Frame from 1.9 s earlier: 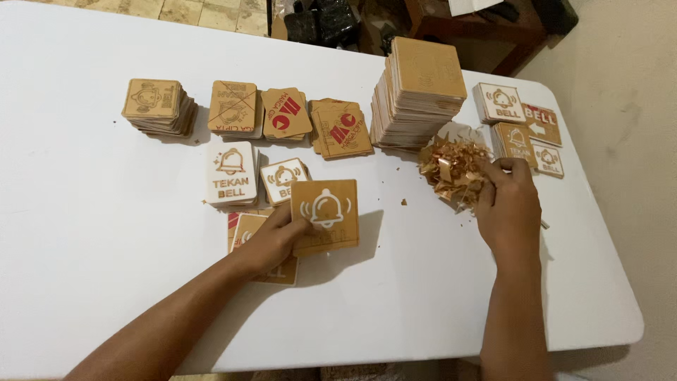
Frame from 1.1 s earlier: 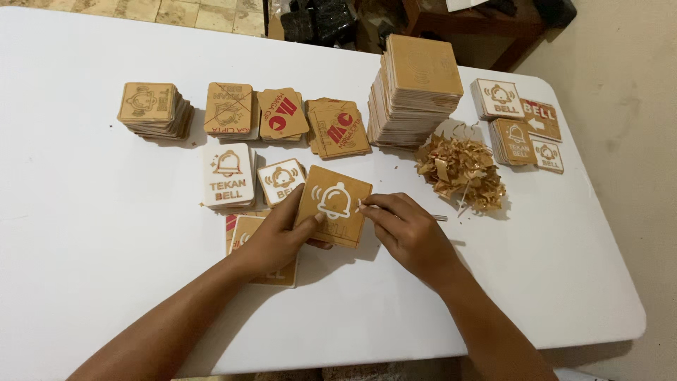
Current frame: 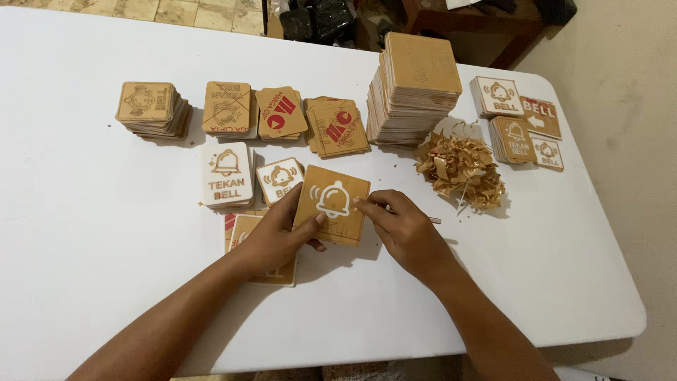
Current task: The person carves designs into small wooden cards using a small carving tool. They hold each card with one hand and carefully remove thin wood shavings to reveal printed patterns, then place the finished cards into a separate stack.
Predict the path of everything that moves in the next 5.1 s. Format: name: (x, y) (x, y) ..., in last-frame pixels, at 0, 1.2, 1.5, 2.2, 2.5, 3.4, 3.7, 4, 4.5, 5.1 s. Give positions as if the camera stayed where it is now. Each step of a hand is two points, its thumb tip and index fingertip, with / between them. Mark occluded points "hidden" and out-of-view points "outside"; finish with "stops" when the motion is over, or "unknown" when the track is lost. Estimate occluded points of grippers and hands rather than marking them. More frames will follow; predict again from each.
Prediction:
brown card with bell design: (332, 205) (315, 201) (315, 198) (316, 202) stops
thin metal carving tool: (399, 213) (483, 182) (403, 209) (398, 213) (397, 214) (437, 209) (452, 207) (467, 205) (397, 216) (394, 217)
left hand: (324, 216)/(323, 183) (325, 207)/(327, 194) (323, 203)/(323, 200) (329, 205)/(331, 201) (329, 206)/(329, 204) (324, 211)/(329, 208) (326, 213)/(329, 211) (328, 212)/(330, 206) stops
right hand: (375, 216)/(355, 205) (480, 165)/(481, 138) (380, 216)/(364, 208) (373, 218)/(355, 211) (373, 218)/(356, 212) (459, 172)/(445, 153) (484, 180)/(472, 154) (458, 175)/(448, 160) (371, 223)/(358, 220) (369, 227)/(353, 222)

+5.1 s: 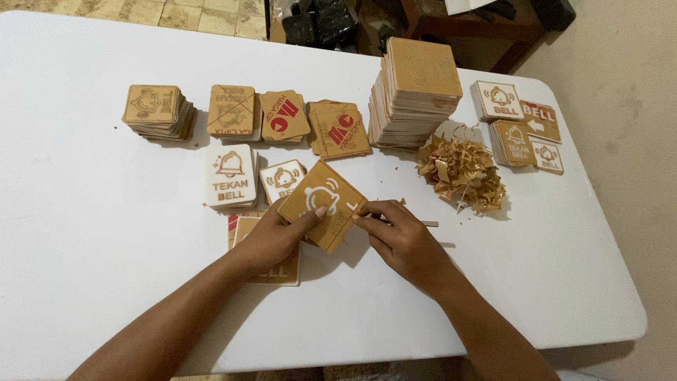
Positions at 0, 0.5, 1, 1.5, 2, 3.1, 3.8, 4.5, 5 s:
thin metal carving tool: (397, 219) (393, 220) (419, 201) (416, 205) (413, 209) (391, 223) (386, 225) (450, 197) (499, 175)
right hand: (371, 228)/(355, 223) (369, 226)/(352, 218) (404, 207)/(385, 196) (491, 175)/(478, 150) (390, 221)/(378, 211) (364, 233)/(347, 227) (362, 236)/(346, 228) (478, 175)/(468, 158) (495, 172)/(500, 138)

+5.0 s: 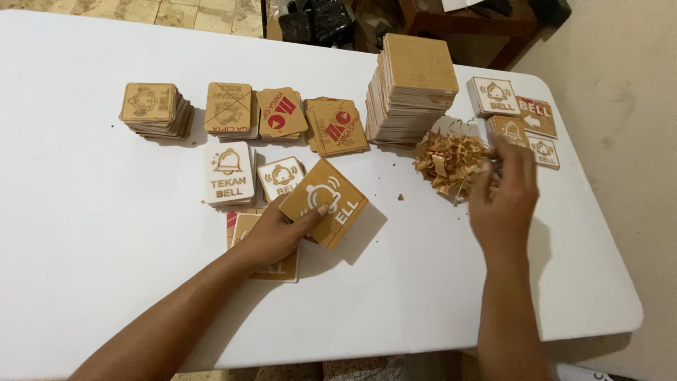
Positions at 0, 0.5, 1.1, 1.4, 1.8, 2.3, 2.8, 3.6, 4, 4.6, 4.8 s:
brown card with bell design: (324, 203) (322, 202) (320, 202) (320, 202) (323, 205) (327, 203) (333, 192) (335, 205) stops
thin metal carving tool: (495, 169) (387, 225) (384, 229) (381, 229) (381, 229) (418, 194) (406, 201) (389, 212) (386, 215) (383, 216) (396, 211)
left hand: (327, 207)/(329, 208) (326, 204)/(333, 203) (325, 204)/(329, 203) (325, 206)/(328, 203) (329, 212)/(331, 205) (322, 218)/(327, 208) (326, 216)/(327, 200) (329, 216)/(337, 203) stops
right hand: (491, 166)/(495, 132) (359, 238)/(344, 233) (359, 241)/(340, 236) (356, 240)/(337, 232) (358, 239)/(338, 232) (407, 198)/(391, 186) (484, 167)/(470, 147) (361, 218)/(346, 213) (359, 218)/(345, 214) (357, 217)/(344, 211) (364, 210)/(354, 208)

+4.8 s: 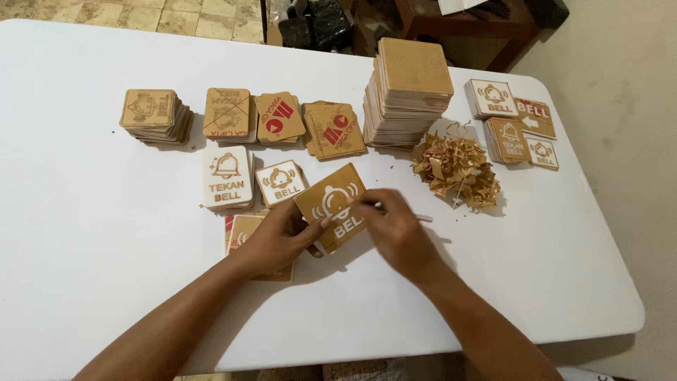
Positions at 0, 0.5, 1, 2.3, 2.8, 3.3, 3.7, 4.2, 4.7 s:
brown card with bell design: (335, 207) (311, 197) (313, 194) (328, 213) (330, 214) (332, 214) (330, 215) (330, 218) (331, 222)
thin metal carving tool: (394, 212) hidden hidden hidden hidden hidden (393, 217) (390, 217) (381, 224)
left hand: (328, 222)/(336, 205) (318, 215)/(316, 197) (328, 217)/(322, 198) (334, 240)/(342, 230) (334, 243)/(346, 233) (331, 241)/(341, 230) (331, 241)/(340, 233) (326, 244)/(334, 233) (325, 243)/(341, 210)
right hand: (361, 212)/(352, 209) (487, 164)/(481, 143) (463, 167)/(466, 144) (376, 206)/(363, 192) (375, 204)/(361, 185) (377, 204)/(361, 188) (379, 202)/(364, 191) (376, 206)/(359, 196) (376, 225)/(361, 218)

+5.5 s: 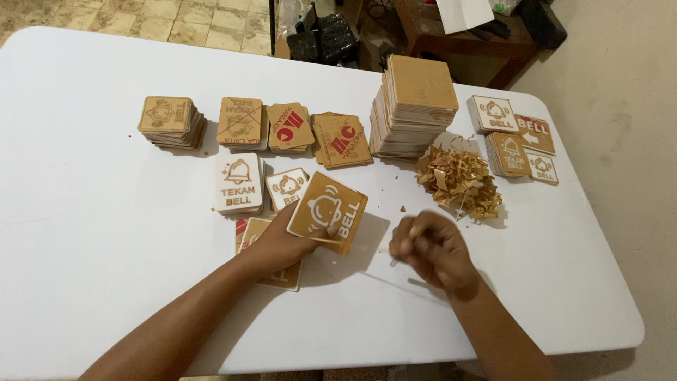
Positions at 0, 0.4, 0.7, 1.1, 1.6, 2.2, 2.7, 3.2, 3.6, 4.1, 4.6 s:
brown card with bell design: (328, 213) (331, 217) (341, 223) (339, 210) (338, 212) (343, 222) (338, 225) (337, 225) (342, 233) (310, 234) (276, 250)
thin metal carving tool: (407, 249) (416, 225) (419, 223) (429, 206) (487, 193) (587, 186) (432, 215) (428, 226) (433, 217) hidden hidden
long thin peeled strip: (365, 248) (373, 218) (389, 217) (396, 204) (431, 204) (471, 197) (400, 233) (387, 231) (393, 221) (462, 194) hidden
left hand: (333, 227)/(333, 200) (343, 254)/(320, 172) (344, 260)/(332, 205) (337, 225)/(331, 199) (331, 218)/(332, 197) (337, 228)/(338, 183) (330, 232)/(331, 177) (331, 230)/(331, 176) (330, 234)/(337, 180) (296, 224)/(295, 166) (269, 229)/(275, 214)
right hand: (416, 243)/(411, 238) (434, 208)/(433, 189) (443, 199)/(446, 185) (452, 185)/(458, 169) (507, 182)/(521, 167) (591, 193)/(602, 176) (389, 241)/(401, 209) (381, 230)/(376, 224) (396, 211)/(395, 211) (478, 178)/(485, 177) (498, 159)/(497, 163)

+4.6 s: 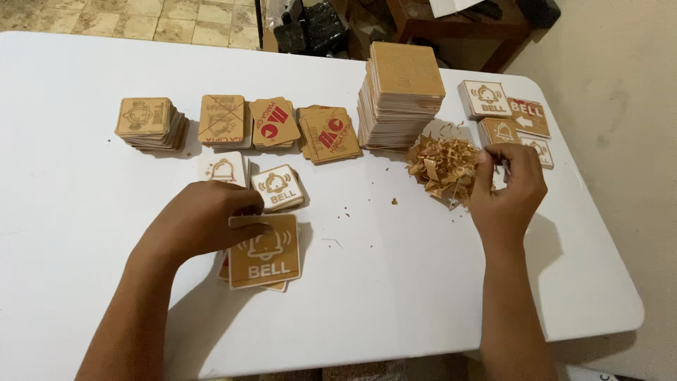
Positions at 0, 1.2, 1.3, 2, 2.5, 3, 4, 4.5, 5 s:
thin metal carving tool: hidden (445, 196) (426, 189) (524, 148) (487, 173) (494, 161) (534, 151) (489, 164) (449, 176)
pile of brown shavings: (444, 170) (444, 170) (444, 170) (444, 170) (448, 174) (450, 172) (451, 172) (453, 165) (460, 172)
left hand: (256, 230)/(261, 213) (273, 234)/(278, 224) (274, 235)/(278, 227) (280, 239)/(273, 229) (284, 233)/(271, 229) (281, 232)/(272, 229) (286, 237)/(278, 231) (277, 242)/(283, 227) (284, 240)/(288, 230)
right hand: (488, 146)/(487, 150) (380, 197)/(381, 189) (365, 197)/(363, 187) (525, 140)/(510, 121) (460, 168)/(462, 156) (471, 195)/(469, 150) (498, 143)/(516, 121) (457, 158)/(463, 135) (386, 183)/(388, 171)

